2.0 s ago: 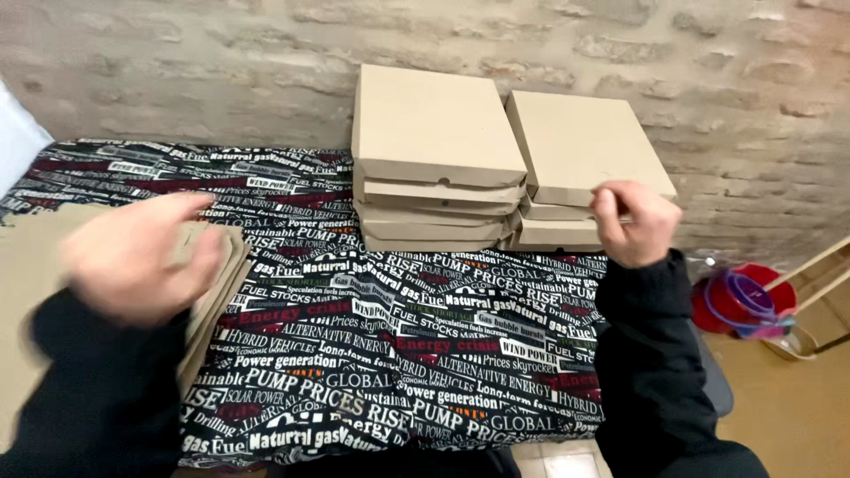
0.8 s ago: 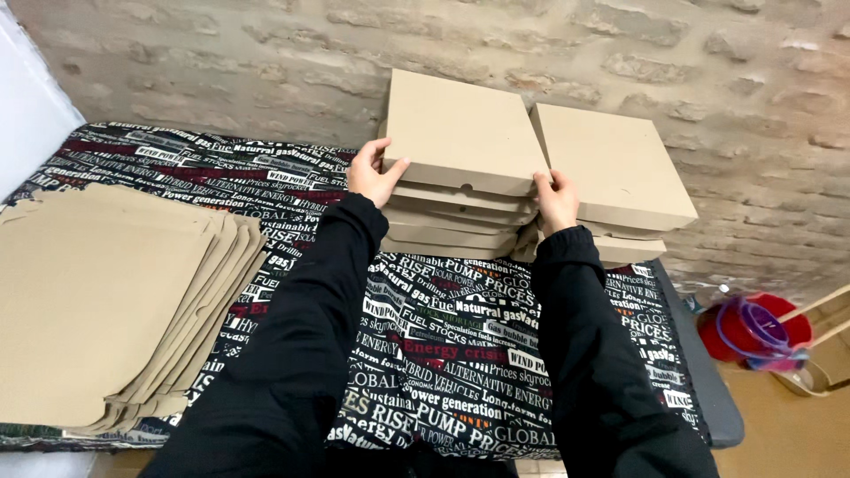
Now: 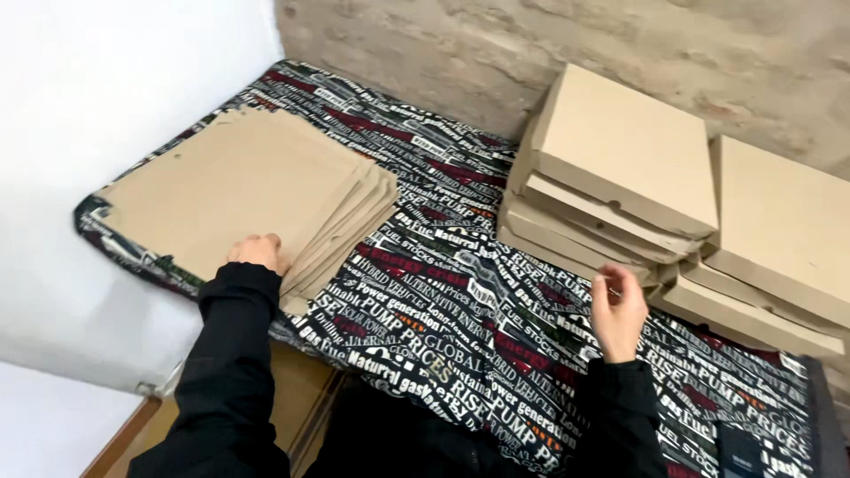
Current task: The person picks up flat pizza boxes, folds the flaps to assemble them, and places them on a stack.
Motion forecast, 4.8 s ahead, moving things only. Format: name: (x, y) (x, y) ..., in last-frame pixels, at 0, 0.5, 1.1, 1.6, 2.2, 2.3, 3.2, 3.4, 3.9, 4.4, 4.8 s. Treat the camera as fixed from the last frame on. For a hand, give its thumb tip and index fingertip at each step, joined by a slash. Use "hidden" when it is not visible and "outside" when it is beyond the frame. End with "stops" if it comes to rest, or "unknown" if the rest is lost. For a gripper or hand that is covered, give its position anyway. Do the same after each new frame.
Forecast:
pizza box blank with round hole: (236, 193) (222, 194) (400, 304) (521, 353) (553, 333) (556, 335) (563, 335) stops
left hand: (290, 261)/(280, 244) (268, 264)/(271, 264) (399, 428)/(399, 419) (391, 437)/(404, 418) (444, 392)/(447, 391) (439, 391)/(441, 391) (444, 385)/(448, 384) (438, 383)/(441, 381) (444, 397)/(444, 395) (442, 396)/(442, 394) (448, 409)/(461, 384)
right hand: (600, 276)/(609, 265) (444, 327)/(440, 315) (468, 376)/(468, 348) (530, 471)/(539, 470) (536, 435)/(543, 434) (537, 435)/(544, 433) (540, 435)/(548, 432) (538, 439)/(543, 434) (540, 437)/(544, 431) (537, 434)/(542, 426) (532, 438)/(535, 432)

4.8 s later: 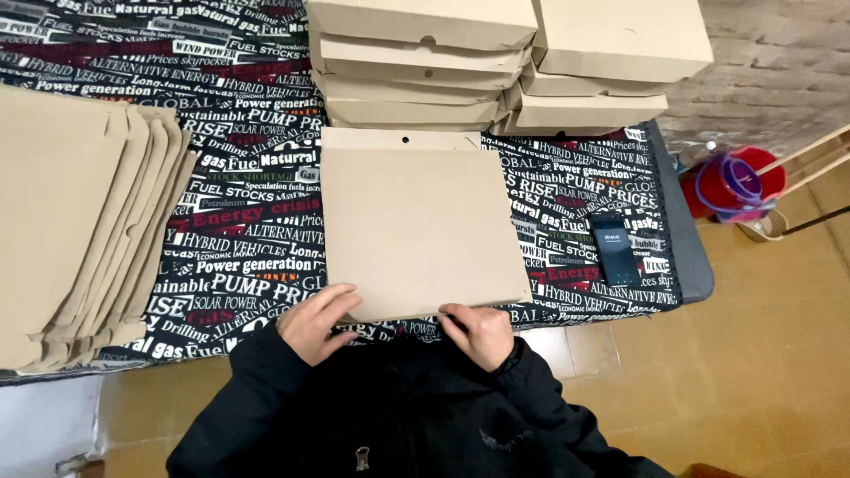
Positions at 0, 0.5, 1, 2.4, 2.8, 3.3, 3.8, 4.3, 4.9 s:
pizza box blank with round hole: (420, 226) (407, 242) outside outside stops
pizza box blank with dark specks: (46, 212) (46, 212) (46, 212) (46, 212) outside (293, 243) (343, 262) (386, 278) (426, 221)
left hand: (359, 332)/(360, 304) (304, 347)/(300, 343) (263, 136)/(256, 125) (89, 304)/(37, 335) outside/(6, 298) (265, 381)/(271, 369) (335, 403)/(348, 392) (273, 405)/(293, 358) (318, 316)/(321, 315)
right hand: (443, 316)/(444, 309) (494, 364)/(510, 337) (470, 325)/(465, 308) (479, 316)/(474, 298) (477, 295)/(475, 285) (450, 307)/(471, 259) (441, 320)/(459, 273) (477, 328)/(476, 318) (472, 318)/(480, 312)

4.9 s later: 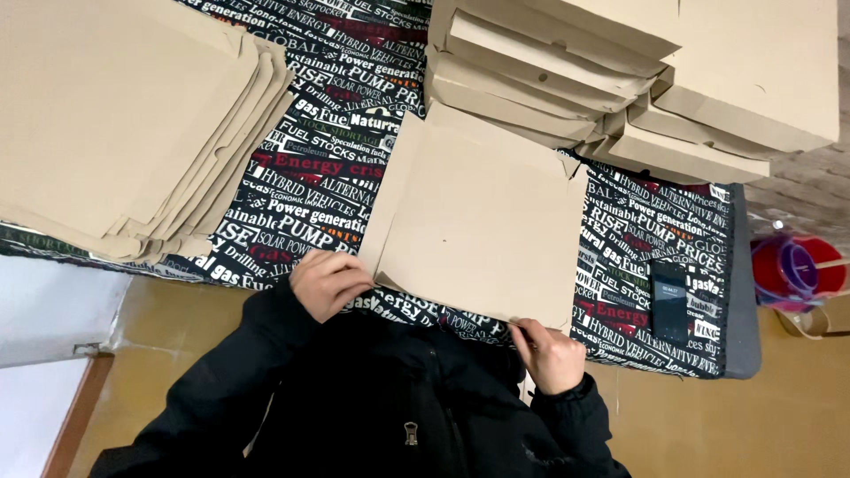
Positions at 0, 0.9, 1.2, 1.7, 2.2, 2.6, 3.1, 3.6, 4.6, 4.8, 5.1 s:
pizza box blank with round hole: (584, 11) (584, 11) (584, 11) (584, 11) (584, 11) (584, 11) (584, 11) (584, 11) (548, 32) (500, 147) (462, 198)
pizza box blank with dark specks: (475, 219) (467, 249) (463, 258) (458, 248) (462, 248) (461, 247) (483, 239) (599, 214) (820, 253) (781, 255) (710, 229)
left hand: (368, 282)/(371, 282) (358, 291)/(362, 292) (351, 298)/(359, 297) (347, 298)/(352, 298) (350, 303)/(358, 299) (350, 306)/(358, 304) (359, 303)/(366, 303) (468, 219)/(475, 214) (402, 62)/(393, 73) (339, 203)/(332, 198) (337, 281)/(328, 280)
right hand: (511, 327)/(520, 324) (624, 246)/(638, 235) (614, 213)/(605, 215) (598, 205)/(584, 192) (619, 195)/(598, 195) (620, 189)/(588, 172) (666, 232)/(615, 202) (711, 311)/(688, 276) (839, 377)/(830, 359) (780, 361)/(758, 363) (696, 344)/(742, 327)

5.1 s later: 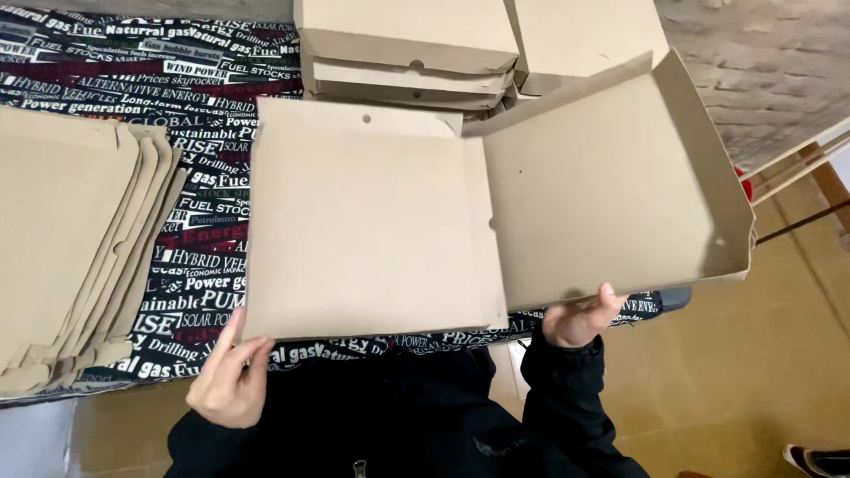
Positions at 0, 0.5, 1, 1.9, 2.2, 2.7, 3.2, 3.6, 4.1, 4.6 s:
pizza box blank with round hole: (369, 223) (366, 245) (390, 243) hidden hidden hidden hidden hidden hidden hidden
pizza box blank with dark specks: (604, 186) (547, 177) (554, 180) (400, 244) (397, 246) (393, 244) (397, 244) (399, 240) (392, 246) (392, 249)
left hand: (269, 338)/(260, 340) (278, 322)/(269, 326) (323, 323)/(310, 334) (319, 349)/(285, 286) (310, 351)/(288, 279) (288, 284)/(272, 248) (327, 160)/(299, 177) (333, 143)/(321, 149) (309, 146)/(314, 149) (333, 154)/(314, 152)
right hand: (610, 291)/(643, 264) (532, 288)/(564, 248) (540, 290)/(569, 248) (401, 340)/(376, 295) (394, 333)/(380, 312) (443, 304)/(448, 274) (479, 278)/(494, 281) stops

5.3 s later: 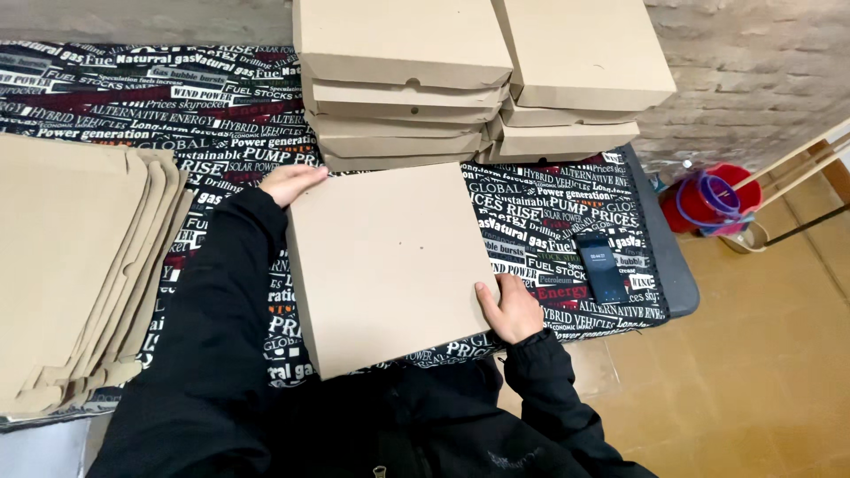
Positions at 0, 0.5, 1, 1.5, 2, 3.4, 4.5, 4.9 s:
pizza box blank with dark specks: (392, 266) (369, 270) (368, 251) (423, 90) (419, 1) (395, 4) stops
plain pizza box blank: (50, 259) (50, 259) (50, 259) (50, 259) (50, 259) (50, 259) outside (32, 292)
left hand: (326, 165)/(325, 174) (285, 183)/(287, 181) (209, 129)/(262, 150) (356, 204)/(319, 147) (351, 68)/(312, 29) (90, 274)/(53, 251) (39, 348)/(24, 353) (145, 384)/(138, 387)
right hand: (478, 286)/(493, 284) (481, 290)/(483, 259) (490, 290)/(491, 251) (550, 163)/(542, 139) (522, 81)/(534, 47) (470, 230)/(477, 203) (440, 284)/(436, 272) (433, 280)/(431, 267)

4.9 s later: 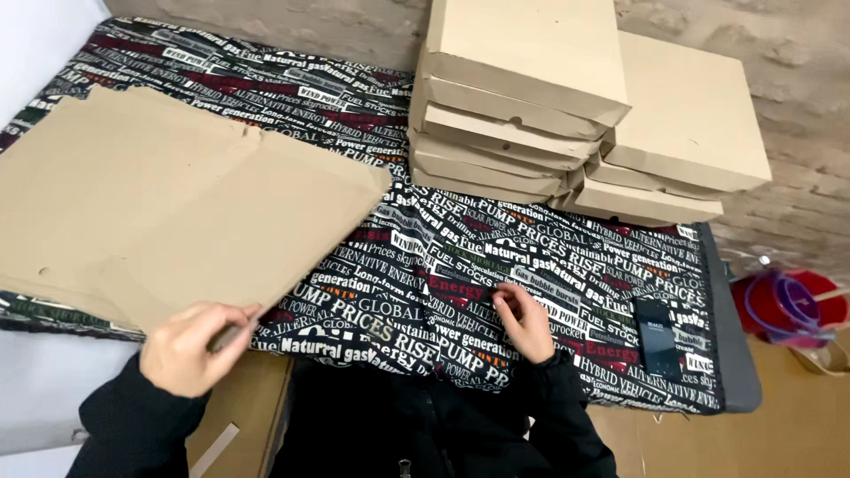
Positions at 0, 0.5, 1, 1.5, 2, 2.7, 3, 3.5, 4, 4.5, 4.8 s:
plain pizza box blank: (199, 219) (396, 286) (427, 288) (411, 282) (410, 280) (399, 287) (424, 274) (461, 284) (481, 263) (489, 261) (482, 263)
left hand: (246, 320)/(240, 320) (349, 412)/(347, 404) (392, 407)/(386, 399) (347, 389)/(346, 372) (303, 343)/(328, 332) (350, 357)/(335, 342) (422, 369)/(393, 351) (378, 362)/(357, 299) (408, 330)/(409, 312) (419, 326)/(418, 291) (275, 260)/(261, 218)
right hand: (496, 302)/(495, 290) (514, 302)/(511, 279) (539, 325)/(540, 308) (538, 306)/(527, 285) (534, 286)/(511, 271) (538, 265)/(514, 276) (543, 268)/(527, 264) (548, 307)/(557, 288) (556, 280)/(561, 277) (576, 287)/(586, 274) (589, 301)/(593, 286)

